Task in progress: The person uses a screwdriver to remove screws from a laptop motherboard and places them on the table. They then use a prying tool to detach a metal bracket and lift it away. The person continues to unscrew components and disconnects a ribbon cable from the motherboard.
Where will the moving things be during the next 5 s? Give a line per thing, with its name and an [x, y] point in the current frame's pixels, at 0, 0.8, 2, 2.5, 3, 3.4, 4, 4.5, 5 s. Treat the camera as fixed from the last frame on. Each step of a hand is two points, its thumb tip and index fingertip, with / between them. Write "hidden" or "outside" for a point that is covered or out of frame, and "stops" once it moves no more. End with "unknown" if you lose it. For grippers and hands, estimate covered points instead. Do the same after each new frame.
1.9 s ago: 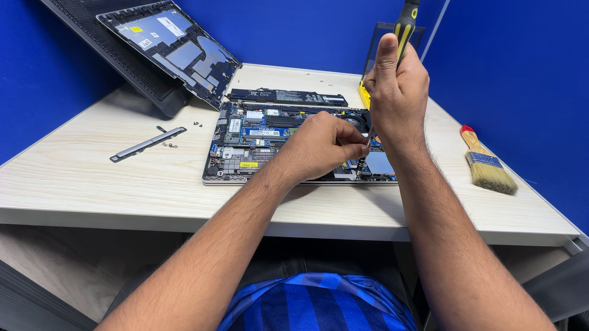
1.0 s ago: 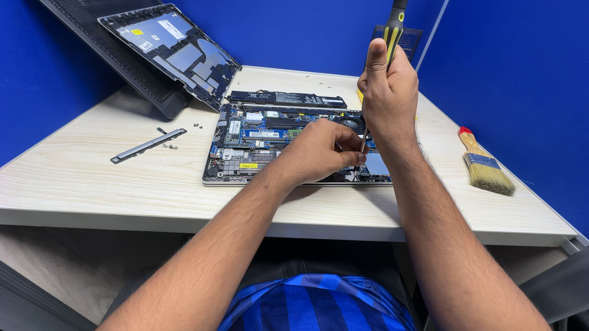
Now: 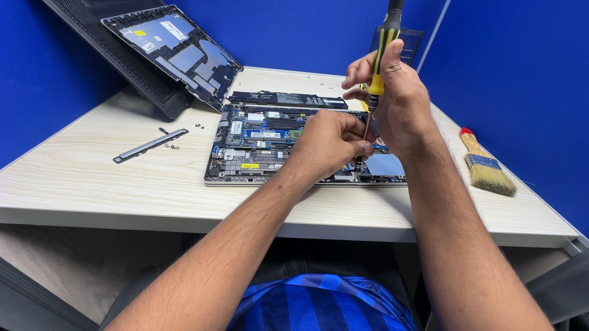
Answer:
yellow and black screwdriver: [377, 81] [374, 85] [388, 86] [375, 88] [377, 88] [406, 77] [421, 70] [412, 83] [391, 73]
left hand: [370, 147]/[369, 142] [376, 123]/[384, 112] [375, 150]/[369, 144] [368, 148]/[359, 143] [373, 157]/[357, 152] [341, 174]/[339, 156] [309, 153]/[303, 149] [174, 152]/[166, 150] [172, 150]/[164, 150]
right hand: [401, 41]/[362, 77] [388, 36]/outside [379, 54]/[389, 38] [378, 56]/[388, 43] [365, 74]/[372, 57] [394, 50]/[390, 52] [410, 36]/[404, 41] [396, 45]/[391, 49] [378, 35]/[375, 36]

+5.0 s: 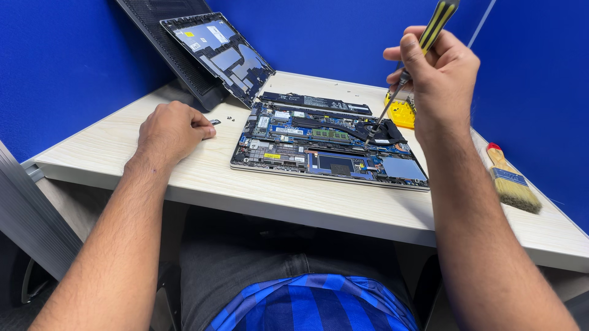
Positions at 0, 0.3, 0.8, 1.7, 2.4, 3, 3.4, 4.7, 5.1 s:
yellow and black screwdriver: [413, 64] [424, 62] [443, 128] [435, 170] stops
left hand: [213, 133]/[205, 132] [251, 119]/[248, 115] [350, 183]/[343, 161] [370, 168]/[371, 167] [370, 173]/[368, 166] [371, 174]/[370, 164] [370, 174]/[371, 158] [367, 173]/[363, 165] [344, 193]/[349, 159]
right hand: [407, 37]/[404, 39] [406, 43]/[404, 50] [424, 120]/[431, 124] [404, 161]/[396, 156] [395, 174]/[386, 173] [390, 172]/[378, 172] [388, 173]/[378, 172] [393, 174]/[394, 166] [394, 170]/[398, 164]

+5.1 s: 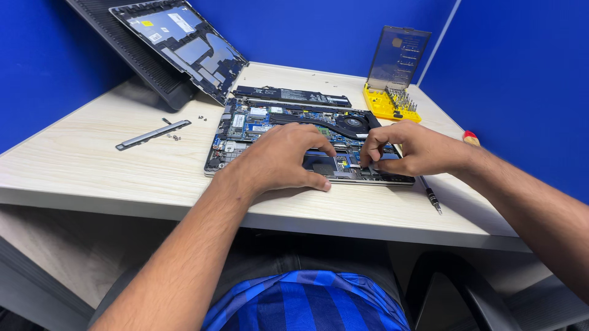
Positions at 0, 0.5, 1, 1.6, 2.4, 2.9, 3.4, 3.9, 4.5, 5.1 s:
left hand: [327, 194]/[330, 157] [314, 193]/[310, 157] [310, 193]/[301, 149] [309, 193]/[300, 144] [319, 185]/[314, 153] [349, 158]/[350, 158] [350, 153]/[347, 155] [350, 155]/[345, 155] [350, 160]/[345, 164] [366, 169]/[367, 170]
right hand: [377, 166]/[380, 160] [371, 170]/[368, 167] [371, 166]/[370, 169] [368, 165]/[370, 167] [382, 142]/[380, 130] [376, 160]/[378, 154] [378, 156]/[378, 150] [376, 159]/[378, 154] [378, 167]/[379, 162] [382, 169]/[384, 166]

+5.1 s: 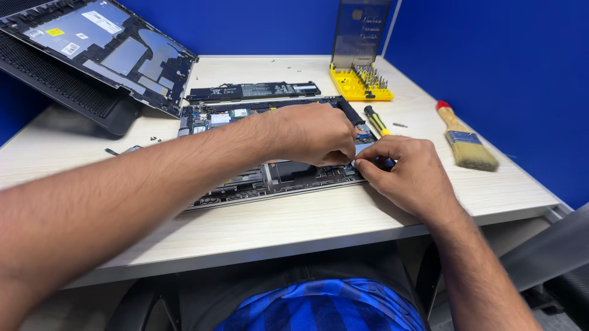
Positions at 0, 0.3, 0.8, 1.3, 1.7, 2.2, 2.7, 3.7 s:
left hand: [342, 166]/[342, 164] [341, 163]/[352, 161] [336, 162]/[342, 159] [334, 160]/[339, 153] [331, 157]/[346, 153] [328, 157]/[346, 152] [347, 114]/[348, 114] [316, 164]/[311, 161]
right hand: [361, 165]/[361, 159] [362, 169]/[363, 164] [357, 165]/[358, 161] [354, 167]/[355, 163] [352, 166]/[354, 164] [350, 165]/[352, 163] [353, 169]/[343, 157] [346, 171]/[346, 155]

